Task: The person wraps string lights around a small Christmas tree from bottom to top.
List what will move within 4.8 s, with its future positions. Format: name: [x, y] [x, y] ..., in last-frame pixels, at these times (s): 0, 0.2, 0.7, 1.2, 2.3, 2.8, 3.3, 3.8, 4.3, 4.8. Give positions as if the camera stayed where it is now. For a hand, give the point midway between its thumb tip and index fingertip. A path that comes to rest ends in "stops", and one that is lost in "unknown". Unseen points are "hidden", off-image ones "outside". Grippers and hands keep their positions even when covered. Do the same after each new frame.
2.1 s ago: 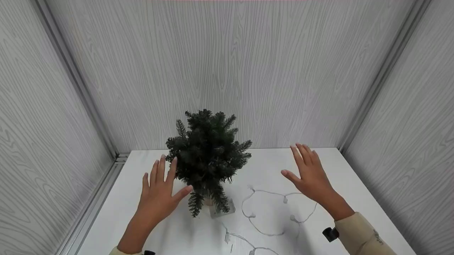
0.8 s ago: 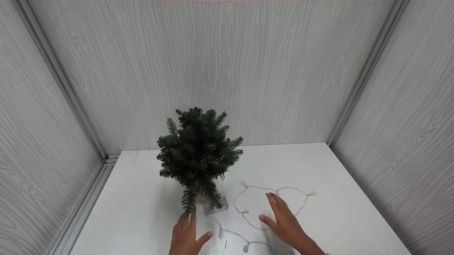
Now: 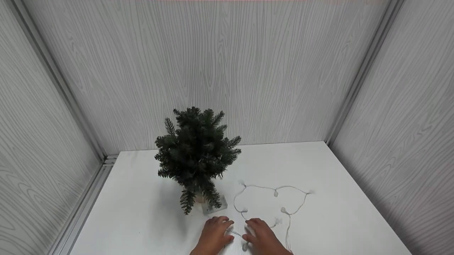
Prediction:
white string lights: [259, 216] [259, 215] [258, 215] [257, 216] [245, 222] [240, 221] [236, 219] [233, 214] [232, 198] [238, 188]
left hand: [231, 228] [233, 229] [233, 232] [231, 227] [197, 225] [189, 220] [176, 212] [174, 195] [181, 192] [185, 191]
right hand: [240, 225] [239, 227] [238, 229] [240, 231] [250, 220] [250, 220] [248, 221] [253, 208] [266, 190] [268, 173]

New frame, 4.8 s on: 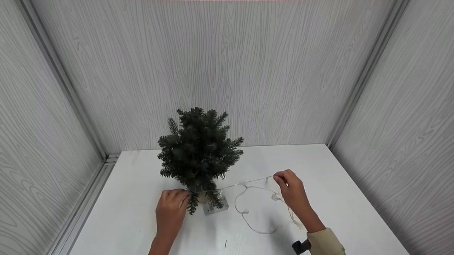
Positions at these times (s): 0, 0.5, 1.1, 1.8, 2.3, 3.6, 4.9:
white string lights: [245, 186] [245, 187] [246, 188] [257, 193] [261, 199] [270, 198] [289, 185]
left hand: [187, 191] [186, 190] [184, 190] [242, 182] [256, 175] [250, 159] [253, 162]
right hand: [270, 174] [264, 160] [257, 170] [255, 175] [256, 175] [287, 190] [308, 156]

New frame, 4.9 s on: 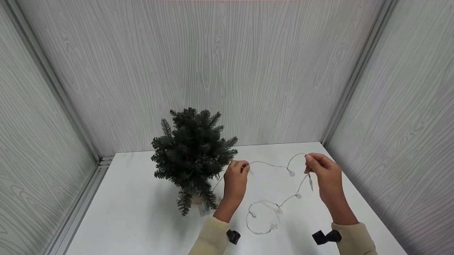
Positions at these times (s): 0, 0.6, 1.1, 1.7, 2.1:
white string lights: [284, 184] [273, 178] [272, 176] [262, 174] [260, 170]
left hand: [247, 162] [255, 149] [265, 133] [259, 123] [254, 109]
right hand: [302, 155] [287, 134] [270, 132] [259, 135] [257, 137]

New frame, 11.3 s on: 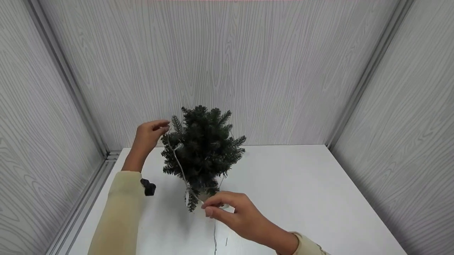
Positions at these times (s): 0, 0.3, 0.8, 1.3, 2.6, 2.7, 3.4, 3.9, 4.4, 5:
white string lights: hidden [188, 184] [190, 185] [192, 185] [205, 182] [206, 181] [219, 170] [224, 164] [223, 160] [221, 159]

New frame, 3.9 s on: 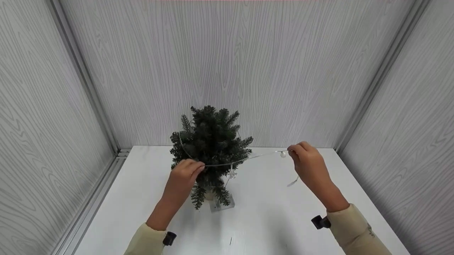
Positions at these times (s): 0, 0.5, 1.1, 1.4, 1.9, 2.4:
white string lights: [231, 164] [229, 160] [227, 158] [229, 154] [229, 149] [230, 149]
left hand: [202, 164] [205, 162] [204, 163] [205, 161] [207, 152] [215, 136]
right hand: [287, 149] [279, 127] [279, 117] [285, 118] [274, 112] [258, 108]

